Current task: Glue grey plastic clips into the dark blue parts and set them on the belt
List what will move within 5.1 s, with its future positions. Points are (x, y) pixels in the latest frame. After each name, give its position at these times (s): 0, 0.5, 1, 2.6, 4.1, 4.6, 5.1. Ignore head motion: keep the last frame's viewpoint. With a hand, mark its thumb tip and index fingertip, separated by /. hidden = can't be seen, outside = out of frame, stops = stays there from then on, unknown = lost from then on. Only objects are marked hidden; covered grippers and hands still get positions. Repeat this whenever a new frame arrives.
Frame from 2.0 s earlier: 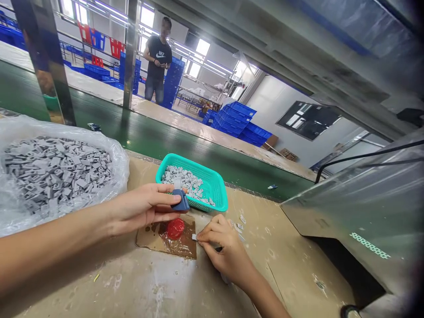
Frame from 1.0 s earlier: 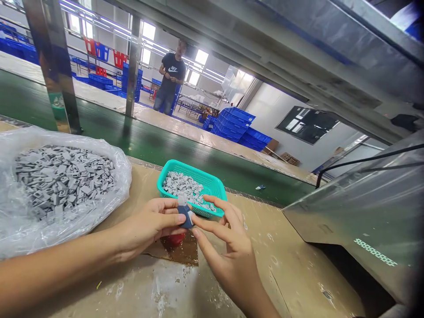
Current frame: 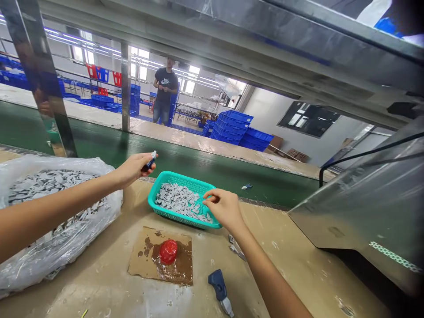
dark blue part with grey tip: (150, 163) (144, 168) (135, 176) (135, 176) (135, 176) hidden hidden
dark blue part with grey tip: (246, 186) (246, 186) (246, 186) (246, 186) (158, 214) (169, 242) (153, 226)
small grey plastic clip: hidden hidden (190, 218) (190, 265) (193, 260) (173, 245) (161, 239)
left hand: (152, 157)/(160, 159) (150, 169)/(152, 163) (193, 221)/(192, 220) (136, 167)/(137, 165) (161, 231)/(165, 218) (163, 259)/(170, 257) (160, 230)/(164, 234)
right hand: (206, 200)/(202, 200) (203, 205)/(193, 205) (196, 224)/(187, 223) (197, 266)/(194, 277) (200, 262)/(193, 270) (176, 249)/(171, 246) (162, 265)/(145, 245)

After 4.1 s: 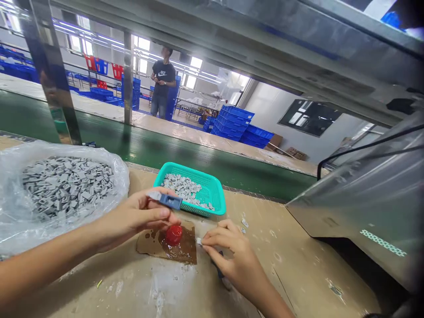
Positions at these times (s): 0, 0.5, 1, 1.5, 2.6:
dark blue part with grey tip: (167, 200) (177, 225) (162, 210) (164, 208) hidden
small grey plastic clip: (199, 241) (184, 223) (172, 219) (162, 214) hidden
left hand: (173, 211)/(175, 201) (175, 234)/(181, 234) (173, 209)/(174, 214) (174, 217)/(177, 214) (154, 155)/(151, 148)
right hand: (206, 243)/(200, 250) (187, 227)/(183, 223) (174, 240)/(159, 222) (204, 196)/(194, 195) unknown

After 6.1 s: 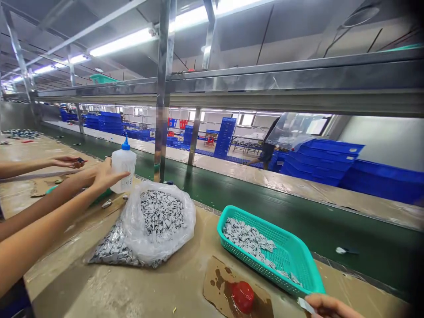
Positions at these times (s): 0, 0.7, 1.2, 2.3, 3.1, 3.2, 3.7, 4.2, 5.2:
dark blue part with grey tip: (346, 251) (346, 251) (346, 251) hidden (244, 241) (248, 248) (230, 221) (232, 232) (253, 269)
small grey plastic clip: hidden (256, 297) (250, 295) (252, 300) (276, 268) (275, 265) (254, 288) (257, 279) hidden
white glue bottle with blue nozzle: (123, 168) (148, 175) stops

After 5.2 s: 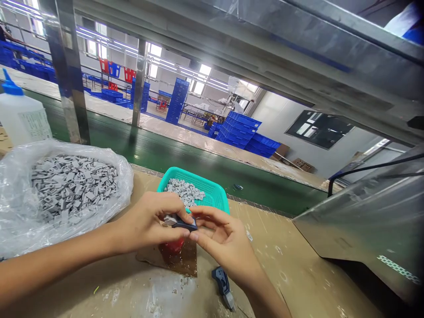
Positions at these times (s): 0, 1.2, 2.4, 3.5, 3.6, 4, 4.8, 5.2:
dark blue part with grey tip: (182, 223) hidden hidden (106, 145) (106, 145) (106, 145) (106, 145) hidden
dark blue part with grey tip: (223, 284) (230, 238) (140, 182) stops
dark blue part with grey tip: (238, 187) (238, 187) hidden (173, 202) (174, 203) (175, 211) (174, 197) (172, 194)
left hand: (188, 231)/(190, 227) (173, 159)/(169, 159) (216, 172)/(214, 169) (195, 219)/(188, 214) (195, 223)/(188, 215) (195, 227)/(188, 225) (179, 203)/(185, 192) (179, 202)/(183, 193)
right hand: (192, 231)/(191, 212) (233, 247)/(217, 219) (213, 201)/(204, 195) (198, 221)/(188, 222) (198, 223)/(191, 223) (200, 232)/(191, 233) (186, 231)/(176, 236) (186, 232)/(175, 236)

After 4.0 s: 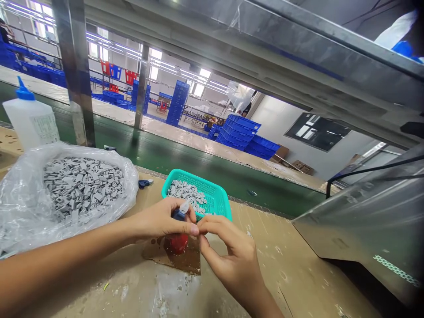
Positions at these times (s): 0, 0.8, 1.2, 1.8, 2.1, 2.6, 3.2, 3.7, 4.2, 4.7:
dark blue part with grey tip: (182, 211) (180, 198) (179, 195) (189, 213) (193, 220) (197, 226) (193, 207) (180, 203) (163, 152) (163, 152)
small grey plastic clip: hidden (182, 232) (182, 233) (203, 217) (198, 220) (202, 225) (197, 209) hidden hidden hidden
left hand: (200, 227)/(194, 225) (184, 204)/(190, 193) (184, 203)/(187, 194) (191, 222)/(184, 216) (197, 230)/(190, 222) (199, 235)/(190, 229) (191, 203)/(198, 203) (182, 198)/(188, 196) (165, 152)/(166, 156) (158, 158)/(156, 153)
right hand: (205, 231)/(196, 232) (191, 231)/(181, 235) (191, 232)/(180, 236) (210, 221)/(204, 221) (207, 225)/(197, 221) (211, 226)/(204, 231) (220, 228)/(218, 213) (239, 221)/(239, 214) (226, 207)/(225, 198) (204, 192)/(205, 199)

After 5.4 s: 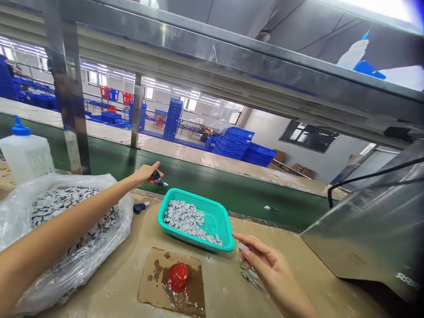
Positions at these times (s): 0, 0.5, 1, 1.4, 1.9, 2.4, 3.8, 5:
dark blue part with grey tip: (156, 175) (170, 210) (168, 200) (166, 195) (165, 190) (160, 215) (168, 238) (171, 224)
small grey plastic clip: (242, 247) (235, 248) (229, 248) (235, 248) (215, 262) (183, 266) (188, 267) hidden
left hand: (162, 163)/(164, 177) (176, 234)/(187, 178) (164, 180)/(165, 176) (148, 181)/(147, 178) (165, 187)/(168, 189) (162, 218)/(169, 212) (173, 241)/(176, 226) (174, 213)/(181, 211)

